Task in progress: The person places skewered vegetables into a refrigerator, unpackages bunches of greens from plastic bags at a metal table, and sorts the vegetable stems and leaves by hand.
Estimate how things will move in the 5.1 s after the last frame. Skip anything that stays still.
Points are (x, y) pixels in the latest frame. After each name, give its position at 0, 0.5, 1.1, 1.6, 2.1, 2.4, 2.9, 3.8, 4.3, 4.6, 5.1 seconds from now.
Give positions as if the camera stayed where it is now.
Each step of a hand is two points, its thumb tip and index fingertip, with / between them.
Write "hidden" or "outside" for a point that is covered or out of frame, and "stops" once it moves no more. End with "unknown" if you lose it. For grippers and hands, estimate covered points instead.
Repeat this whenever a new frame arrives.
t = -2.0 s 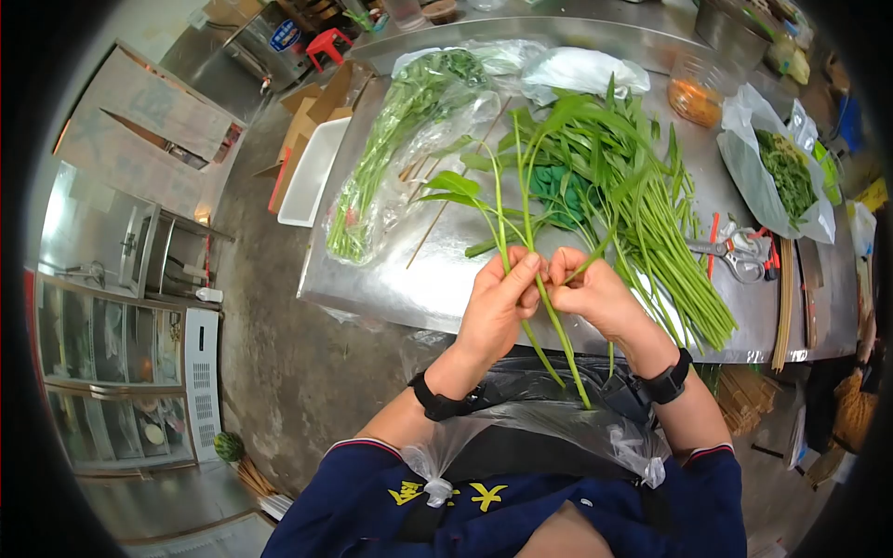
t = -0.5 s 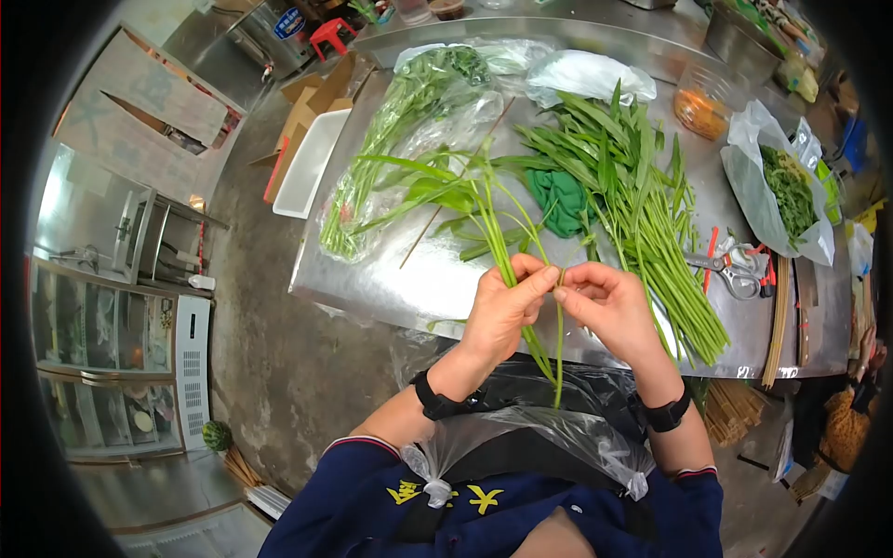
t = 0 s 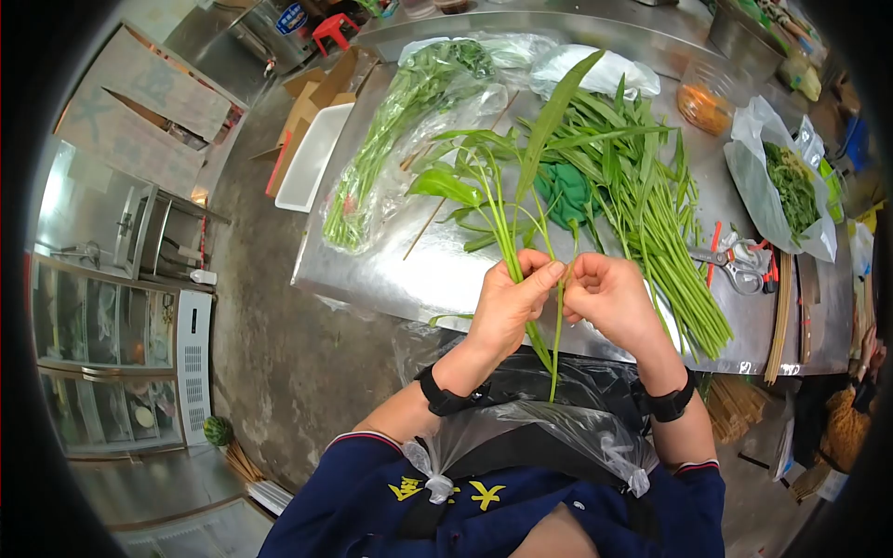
small bunch of water spinach: (508, 251) (535, 270) (493, 281) (463, 226) (521, 229) (515, 232) (515, 231) (442, 226) (454, 226) (475, 225) (512, 229)
water spinach stalk: hidden hidden hidden hidden hidden hidden hidden hidden (654, 263) (674, 244) (578, 239)
left hand: (555, 263)/(552, 266) (562, 321)/(571, 346) (519, 359)/(541, 375) (489, 249)/(526, 258) (555, 273)/(560, 249) (550, 271)/(556, 239) (545, 266)/(552, 252) (447, 222)/(479, 243) (460, 217)/(496, 226) (492, 220)/(519, 233) (567, 241)/(569, 232)
right hand: (566, 286)/(566, 289) (549, 315)/(530, 332) (545, 342)/(541, 334) (574, 264)/(581, 246) (531, 265)/(546, 255) (534, 275)/(540, 260) (540, 259)/(544, 248) (562, 293)/(556, 251) (661, 270)/(666, 272) (676, 248)/(675, 238) (593, 267)/(596, 258)

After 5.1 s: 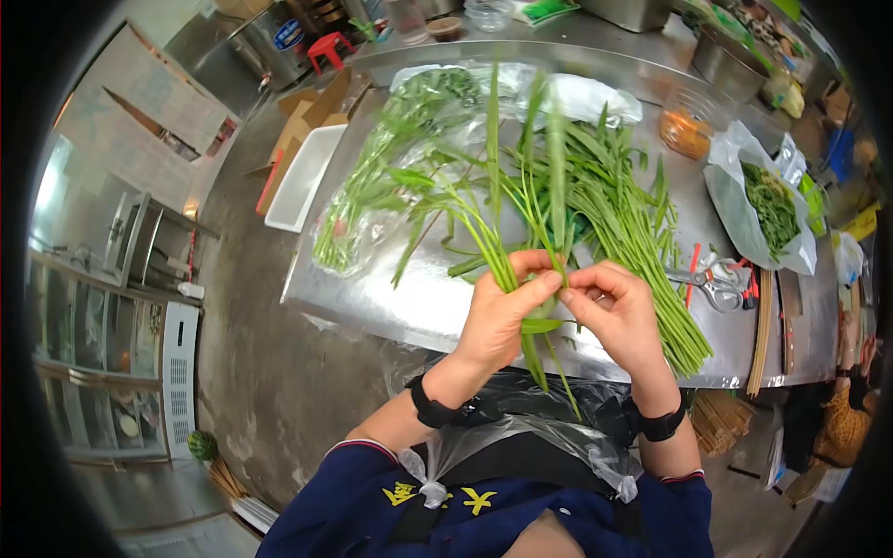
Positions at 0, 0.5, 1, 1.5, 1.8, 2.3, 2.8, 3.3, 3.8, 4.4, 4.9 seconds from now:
small bunch of water spinach: (494, 255) (474, 259) (445, 267) (447, 273) (446, 278) (393, 285) (455, 277) (427, 273) (447, 271) (462, 276) (475, 281)
water spinach stalk: (555, 265) (535, 266) (511, 282) (511, 292) (495, 296) hidden hidden hidden hidden hidden hidden
water spinach stalk: hidden hidden hidden hidden hidden (509, 301) (512, 290) (493, 281) (498, 260) (516, 263) (527, 274)
left hand: (545, 267)/(547, 259) (538, 280)/(538, 271) (486, 249)/(487, 252) (485, 257)/(482, 262) (472, 258)/(477, 262) (395, 259)/(419, 269) (499, 271)/(507, 269) (473, 258)/(473, 263) (493, 269)/(507, 260) (506, 284)/(511, 286) (519, 293)/(522, 297)
right hand: (570, 291)/(573, 282) (557, 292)/(565, 290) (555, 307)/(566, 297) (543, 322)/(548, 317) (548, 292)/(548, 297) (532, 328)/(539, 323) (531, 329)/(536, 315) (540, 330)/(540, 320) (549, 285)/(552, 270) (532, 280)/(540, 279) (539, 291)/(553, 283)

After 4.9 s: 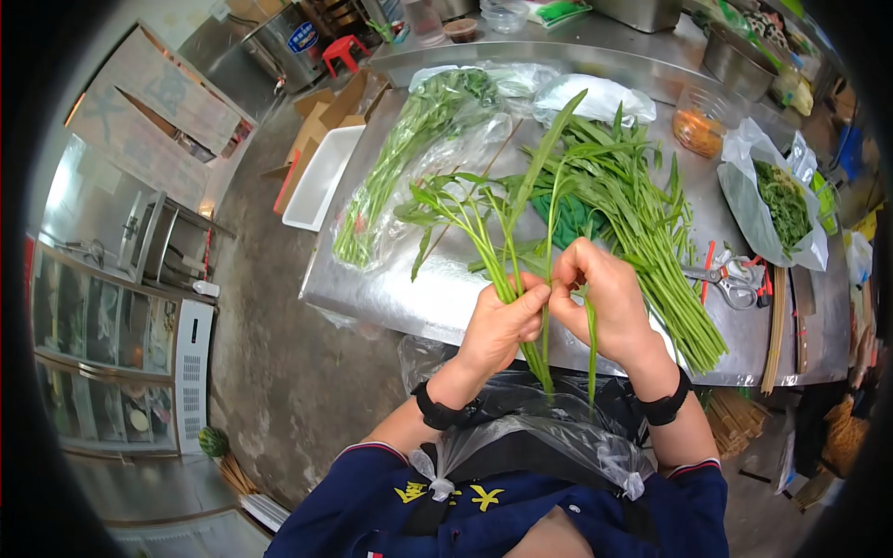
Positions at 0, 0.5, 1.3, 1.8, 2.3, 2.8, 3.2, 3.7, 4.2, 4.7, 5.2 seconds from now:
small bunch of water spinach: (497, 272) (513, 272) (474, 255) (465, 258) (476, 259) (527, 260) (507, 265) (496, 246) (508, 267) (524, 266) (482, 258)
water spinach stalk: hidden hidden hidden hidden (694, 246) (591, 252) (567, 274) (557, 273) (556, 269) (556, 259) hidden
left hand: (540, 284)/(543, 288) (549, 292)/(549, 280) (505, 270)/(522, 266) (476, 252)/(495, 257) (493, 251)/(517, 256) (581, 291)/(581, 284) (562, 282)/(560, 274) (554, 285)/(553, 277) (556, 285)/(554, 279) (559, 287)/(566, 290) (507, 253)/(531, 261)
right hand: (560, 281)/(574, 273) (552, 293)/(558, 277) (589, 283)/(591, 271) (629, 312)/(624, 302) (697, 250)/(696, 248) (594, 269)/(595, 264) (574, 277)/(577, 272) (573, 290)/(580, 281) (570, 291)/(581, 286) (568, 267)/(566, 257) (593, 301)/(606, 304)

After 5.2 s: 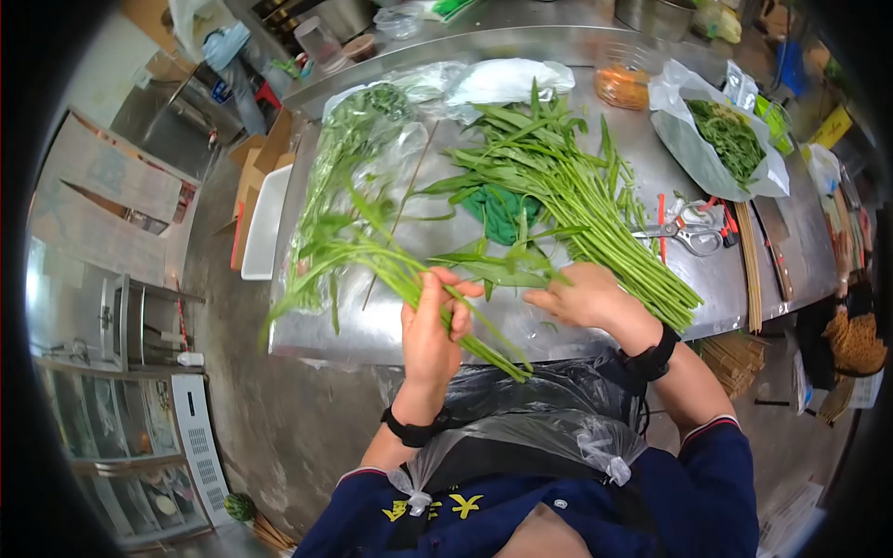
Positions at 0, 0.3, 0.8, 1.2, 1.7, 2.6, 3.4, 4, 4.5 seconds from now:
small bunch of water spinach: (406, 283) (416, 280) (406, 277) (424, 278) (411, 290) (431, 288) (412, 283) (427, 283) (449, 290)
water spinach stalk: hidden (630, 211) (662, 136) (502, 262) (458, 277) (473, 273) hidden hidden hidden
water spinach stalk: hidden hidden hidden hidden hidden hidden (523, 212) (455, 288) hidden
left hand: (429, 271)/(458, 273) (432, 272)/(457, 274) (427, 272)/(451, 272) (464, 273)/(471, 267) (459, 283)/(461, 279) (476, 291)/(481, 286) (444, 285)/(464, 267) (459, 296)/(480, 287) (487, 323)/(508, 321)
right hand: (540, 291)/(556, 290) (630, 216)/(635, 214) (666, 161)/(666, 156) (527, 290)/(522, 280) (508, 316)/(511, 307) (497, 310)/(503, 308) (537, 276)/(527, 270) (504, 343)/(508, 332) (476, 296)/(475, 290)

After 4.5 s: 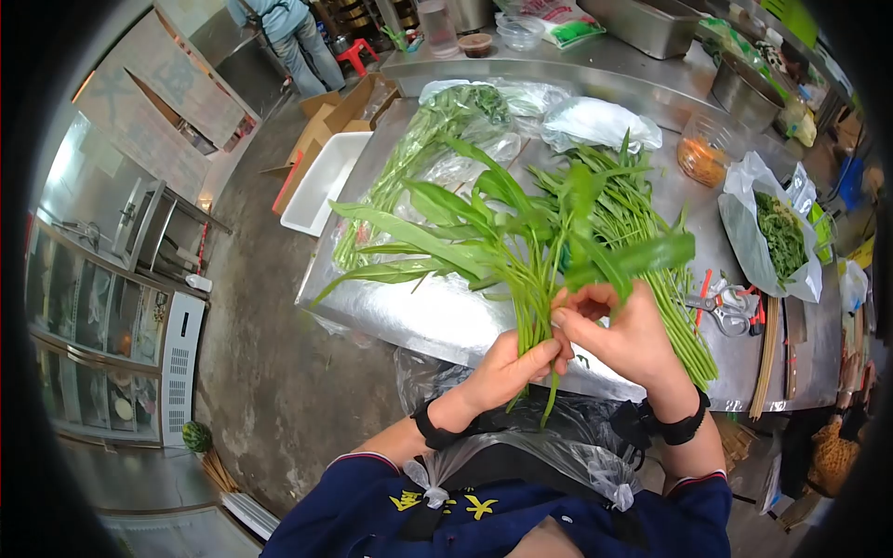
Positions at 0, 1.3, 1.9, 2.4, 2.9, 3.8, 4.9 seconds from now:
small bunch of water spinach: (532, 300) (472, 272) (488, 280) (486, 280) (504, 289) (509, 297) (496, 291)
water spinach stalk: hidden (668, 276) (666, 269) (715, 217) (553, 285) (562, 301) (531, 294)
left hand: (553, 340)/(568, 344) (485, 274)/(505, 286) (506, 275)/(520, 298) (523, 287)/(535, 289) (557, 316)/(556, 306) (557, 319)/(557, 316) (527, 304)/(537, 305)
right hand: (563, 312)/(561, 307) (675, 287)/(675, 287) (661, 287)/(662, 284) (704, 261)/(708, 254) (573, 334)/(579, 322) (574, 326)/(578, 329) (556, 336)/(552, 346)

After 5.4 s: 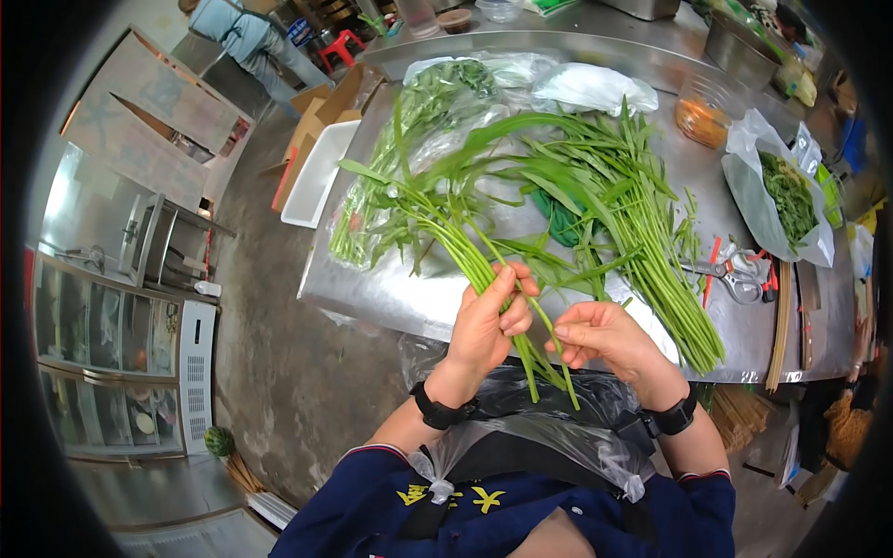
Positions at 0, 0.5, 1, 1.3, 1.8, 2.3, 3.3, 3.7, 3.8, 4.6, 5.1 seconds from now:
small bunch of water spinach: (472, 259) (457, 262) (462, 261) (473, 256) (483, 265) (487, 273) (480, 259) (472, 253) (483, 256) stops
water spinach stalk: hidden hidden hidden (679, 229) (536, 260) (545, 264) hidden hidden hidden hidden hidden
water spinach stalk: hidden hidden hidden hidden hidden hidden (654, 237) (717, 198) (676, 223) hidden hidden
left hand: (502, 268)/(522, 267) (476, 256)/(499, 255) (482, 252)/(505, 261) (497, 251)/(519, 259) (529, 275)/(536, 270) (536, 281)/(537, 278) (510, 260)/(530, 268) (498, 251)/(517, 252) (512, 255)/(529, 253) (510, 264)/(530, 280) (509, 262)/(528, 257)
right hand: (559, 327)/(552, 330) (605, 289)/(606, 277) (720, 234)/(720, 228) (689, 275)/(685, 261) (577, 343)/(576, 330) (557, 290)/(561, 291) (663, 246)/(661, 244) (714, 237)/(704, 231) (684, 259)/(682, 248) (652, 263)/(653, 256) (715, 232)/(710, 230)

